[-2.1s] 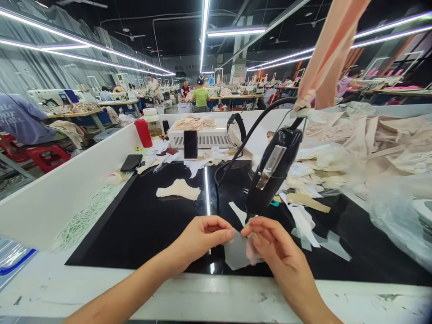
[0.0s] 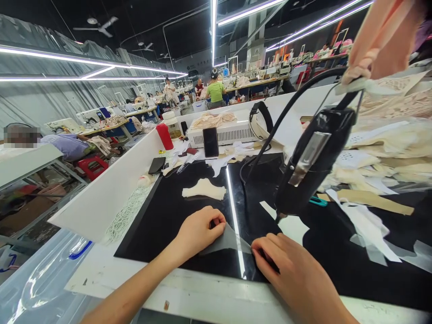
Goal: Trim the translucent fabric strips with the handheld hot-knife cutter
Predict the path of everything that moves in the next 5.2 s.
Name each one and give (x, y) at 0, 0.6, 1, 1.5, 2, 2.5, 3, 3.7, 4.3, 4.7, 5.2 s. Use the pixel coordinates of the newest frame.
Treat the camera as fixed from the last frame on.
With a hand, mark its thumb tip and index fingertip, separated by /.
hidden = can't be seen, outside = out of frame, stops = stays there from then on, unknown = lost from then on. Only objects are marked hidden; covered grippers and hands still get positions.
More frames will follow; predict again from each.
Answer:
translucent fabric strip: (421, 255) (421, 255) (429, 257) outside (418, 256) outside outside (343, 283) (264, 255) (253, 253) (249, 256)
left hand: (223, 225)/(224, 227) (218, 215)/(216, 215) (215, 216)/(212, 213) (215, 215)/(211, 212) (229, 225)/(226, 223) (311, 276)/(334, 290) (369, 263)/(370, 244) (349, 265)/(320, 269) (244, 238)/(232, 245) (230, 232)/(217, 247) (218, 226)/(212, 242)
right hand: (260, 246)/(258, 257) (382, 261)/(376, 260) (430, 269)/(418, 249) outside (419, 243)/(412, 246) outside outside (348, 288)/(326, 292) (297, 266)/(301, 280) (287, 257)/(300, 282) (284, 269)/(303, 295)

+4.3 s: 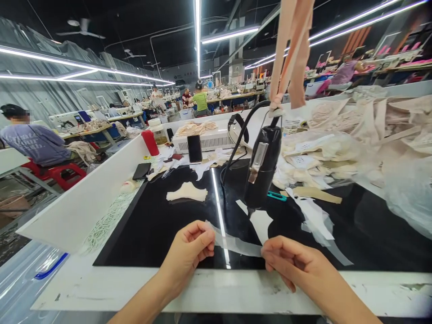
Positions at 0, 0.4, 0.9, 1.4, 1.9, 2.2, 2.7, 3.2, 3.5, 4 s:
translucent fabric strip: (234, 243) (225, 243) (222, 245) (202, 251) (214, 262) (208, 253) (209, 239) stops
left hand: (219, 231)/(210, 240) (207, 227)/(198, 243) (198, 223)/(193, 239) (196, 230)/(191, 240) (200, 249)/(205, 264) (208, 240)/(211, 239) (212, 240)/(208, 245) (204, 233)/(202, 233) (204, 239)/(202, 245) (204, 240)/(202, 246)
right hand: (260, 250)/(264, 263) (252, 242)/(264, 264) (247, 251)/(265, 274) (241, 266)/(245, 286) (222, 249)/(222, 265) (213, 246)/(220, 264) (219, 239)/(223, 241) (222, 238)/(215, 235) (222, 240)/(216, 237) (221, 242)/(216, 240)

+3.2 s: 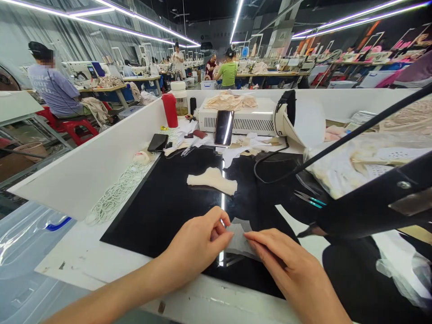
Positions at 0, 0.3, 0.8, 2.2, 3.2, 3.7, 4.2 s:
black handheld hot-knife cutter: (388, 200) (388, 200) (388, 200) (388, 200) (360, 184) (348, 177) (348, 178)
translucent fabric strip: (239, 241) (237, 242) (236, 242) (240, 237) (251, 254) stops
left hand: (230, 234)/(227, 232) (226, 238)/(223, 245) (226, 238)/(222, 245) (244, 252)/(242, 244) (249, 264)/(244, 253) (246, 263)/(239, 254) (249, 264)/(241, 256)

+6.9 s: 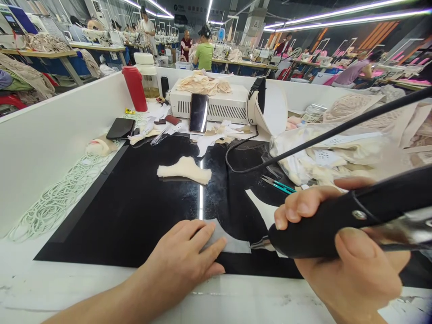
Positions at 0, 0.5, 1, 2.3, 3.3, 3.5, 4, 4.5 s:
black handheld hot-knife cutter: (375, 216) (386, 220) (336, 207) (263, 205) (251, 211) (248, 211) (238, 244) (275, 215)
translucent fabric strip: (219, 237) (219, 236) (210, 238) (197, 252) (196, 256) (195, 256) (191, 261) (211, 246)
left hand: (226, 268)/(224, 240) (224, 268)/(223, 241) (198, 259)/(201, 231) (187, 257)/(189, 256) (182, 269)/(187, 262) (182, 271)/(187, 262) (173, 265)/(181, 260) (180, 261)/(189, 255)
right hand: (338, 224)/(341, 184) (347, 230)/(348, 188) (280, 230)/(287, 181) (203, 232)/(226, 190) (196, 237)/(220, 192) (195, 233)/(218, 191) (191, 267)/(222, 207) unknown

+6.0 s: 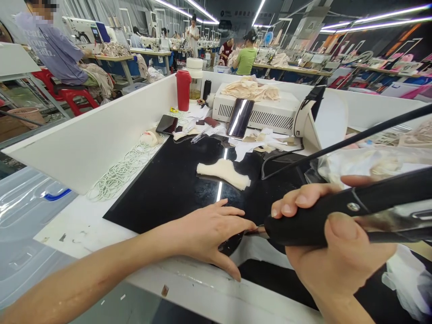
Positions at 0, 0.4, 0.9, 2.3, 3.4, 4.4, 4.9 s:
black handheld hot-knife cutter: (368, 212) (371, 230) (363, 251) outside (412, 264) outside outside
translucent fabric strip: (258, 249) (255, 250) (248, 247) (242, 239) (243, 242) (252, 231) (250, 229)
left hand: (242, 277)/(262, 234) (243, 277)/(262, 236) (244, 279)/(260, 237) (251, 272)/(254, 228) (253, 274)/(256, 229) (242, 247)/(248, 251) (242, 246)/(249, 248)
right hand: (311, 205)/(346, 180) (344, 230)/(356, 195) (341, 266)/(350, 213) (339, 208)/(357, 183) (405, 275)/(394, 217) (387, 221)/(410, 191) (345, 222)/(368, 198)

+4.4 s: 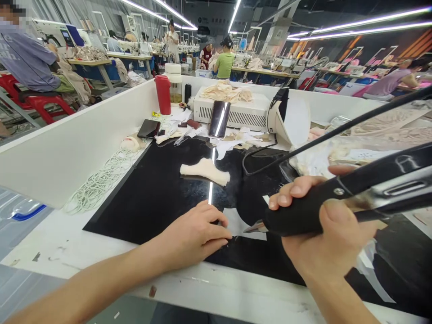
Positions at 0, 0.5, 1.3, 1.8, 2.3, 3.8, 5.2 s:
black handheld hot-knife cutter: (361, 191) (358, 191) (353, 193) (349, 199) (361, 196) (386, 194) (375, 168)
translucent fabric strip: (235, 223) (233, 221) (233, 221) (233, 222) (235, 226) (239, 229) (213, 205)
left hand: (226, 239)/(232, 243) (226, 238)/(233, 239) (223, 249)/(236, 237) (224, 252)/(237, 239) (231, 266)/(232, 243) (231, 265)/(243, 243) (215, 197)/(208, 195)
right hand: (319, 195)/(336, 171) (292, 201)/(309, 180) (293, 211)/(303, 181) (294, 216)/(301, 184) (309, 211)/(319, 181) (325, 192)/(348, 179) (230, 203)/(225, 210)

